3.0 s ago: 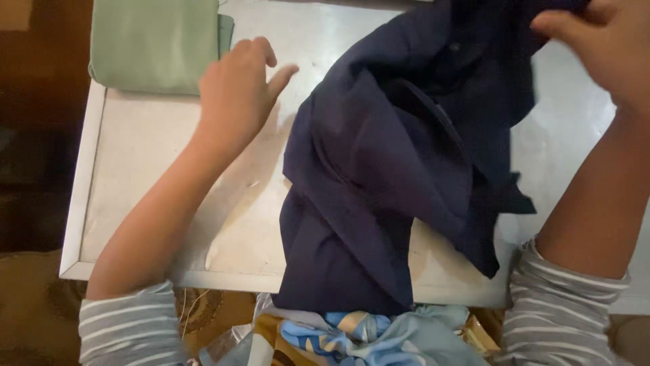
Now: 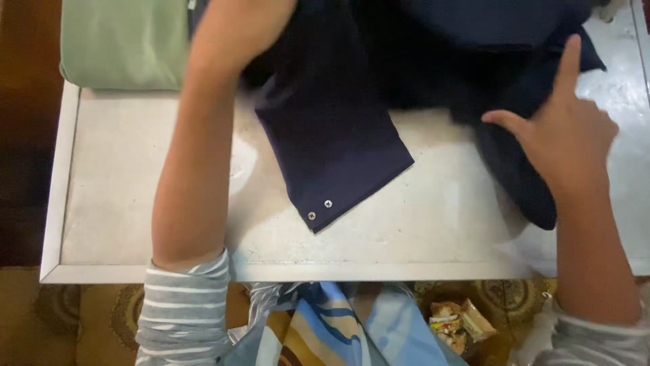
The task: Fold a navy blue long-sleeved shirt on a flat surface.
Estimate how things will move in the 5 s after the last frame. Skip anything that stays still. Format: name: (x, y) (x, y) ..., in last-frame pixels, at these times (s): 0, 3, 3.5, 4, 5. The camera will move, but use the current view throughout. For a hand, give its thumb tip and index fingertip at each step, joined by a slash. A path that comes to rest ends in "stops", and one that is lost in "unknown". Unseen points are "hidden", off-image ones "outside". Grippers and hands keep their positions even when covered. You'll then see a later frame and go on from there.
navy blue long-sleeved shirt: (406, 71) hidden hidden (419, 68) (429, 138)

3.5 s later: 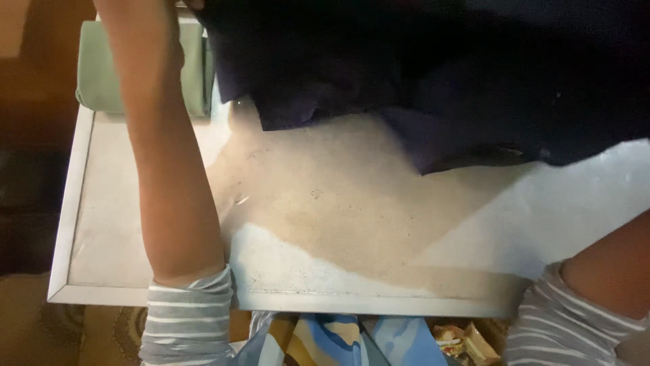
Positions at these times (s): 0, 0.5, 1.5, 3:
navy blue long-sleeved shirt: hidden (429, 86) (438, 167) (418, 154)

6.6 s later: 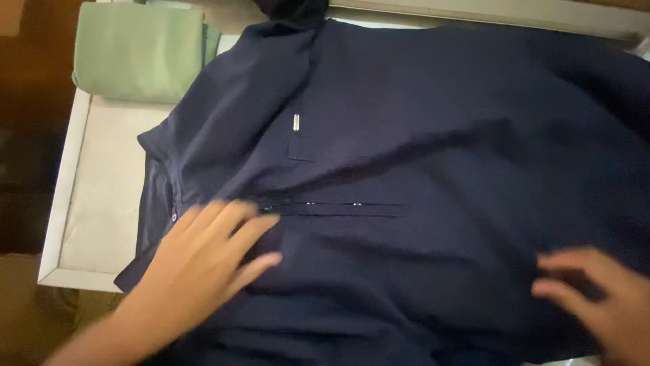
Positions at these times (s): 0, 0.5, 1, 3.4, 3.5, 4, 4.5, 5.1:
left hand: (276, 266)/(273, 221) (195, 322)/(135, 275) (156, 332)/(118, 262) unknown
right hand: (540, 287)/(548, 262) (585, 315)/(603, 298) (570, 282)/(607, 242) (529, 113)/(561, 81) (511, 118)/(542, 84) (516, 123)/(538, 87) (522, 99)/(559, 82) (363, 158)/(379, 108)

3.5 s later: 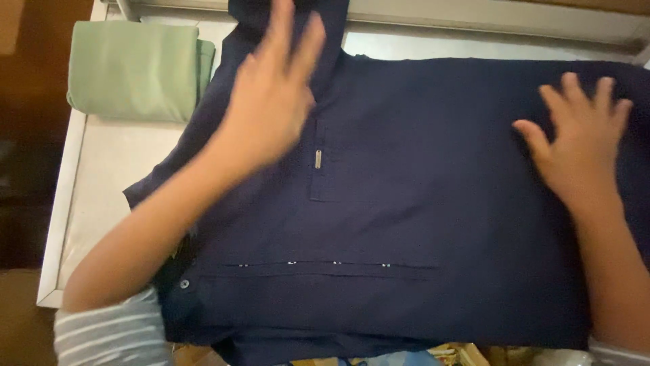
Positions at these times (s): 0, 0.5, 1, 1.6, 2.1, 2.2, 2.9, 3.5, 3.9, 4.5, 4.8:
navy blue long-sleeved shirt: (406, 198) (406, 198) (406, 198) (406, 198) (406, 198) (406, 198) (406, 198) (406, 198) (406, 198) (406, 198) (393, 193)
left hand: (304, 92)/(308, 24) (310, 175)/(311, 119) (323, 152)/(305, 100) (317, 151)/(306, 99) (331, 166)/(313, 108) (337, 188)/(335, 132) (333, 170)/(322, 114) (335, 175)/(332, 122) (335, 174)/(332, 121) (263, 143)/(255, 128) (190, 142)/(162, 143)
right hand: (513, 127)/(545, 92) (521, 132)/(543, 95) (526, 108)/(564, 90) (361, 169)/(378, 119) (361, 168)/(388, 115) (362, 169)/(387, 116) (360, 171)/(371, 123) (511, 133)/(538, 93) (448, 132)/(486, 95) (375, 188)/(390, 133) (374, 188)/(387, 133)

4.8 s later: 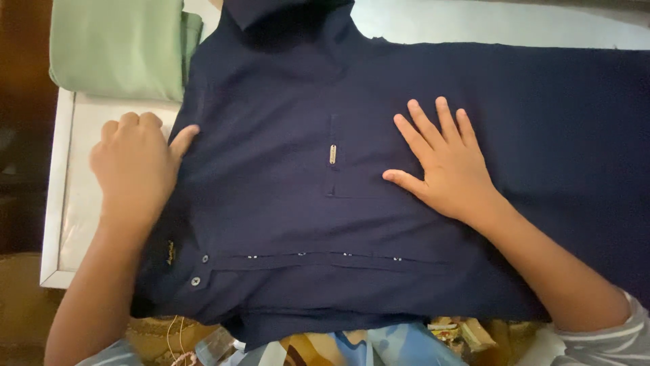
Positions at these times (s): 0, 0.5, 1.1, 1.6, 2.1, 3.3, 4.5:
left hand: (190, 130)/(161, 133) (150, 111)/(142, 98) (242, 184)/(230, 117) (354, 150)/(342, 87) (337, 127)/(313, 72) (363, 180)/(365, 124) (357, 170)/(360, 117)
right hand: (386, 177)/(400, 118) (385, 176)/(397, 120) (385, 184)/(394, 124) (385, 183)/(396, 123) (404, 151)/(443, 90) (466, 127)/(515, 81) (380, 180)/(398, 111)

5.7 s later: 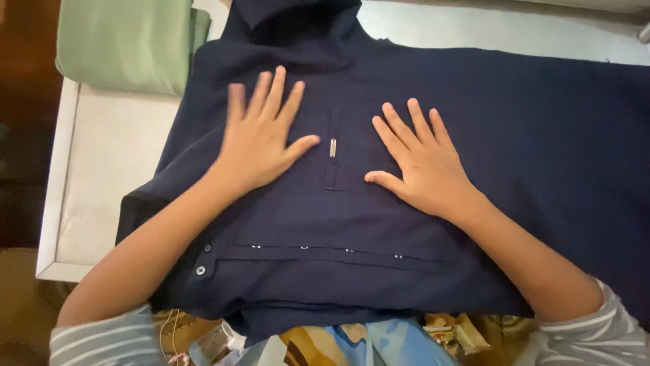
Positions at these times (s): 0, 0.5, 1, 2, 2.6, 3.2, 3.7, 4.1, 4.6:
left hand: (317, 143)/(301, 84) (267, 139)/(248, 99) (328, 144)/(311, 84) (363, 156)/(363, 103) (354, 161)/(356, 105) (281, 170)/(270, 112) (377, 159)/(378, 106) stops
right hand: (367, 178)/(378, 119) (369, 182)/(378, 121) (369, 183)/(382, 120) (536, 116)/(586, 90) (392, 162)/(412, 105) (392, 159)/(412, 105) (394, 158)/(415, 103) (394, 161)/(413, 106) (557, 136)/(603, 101)

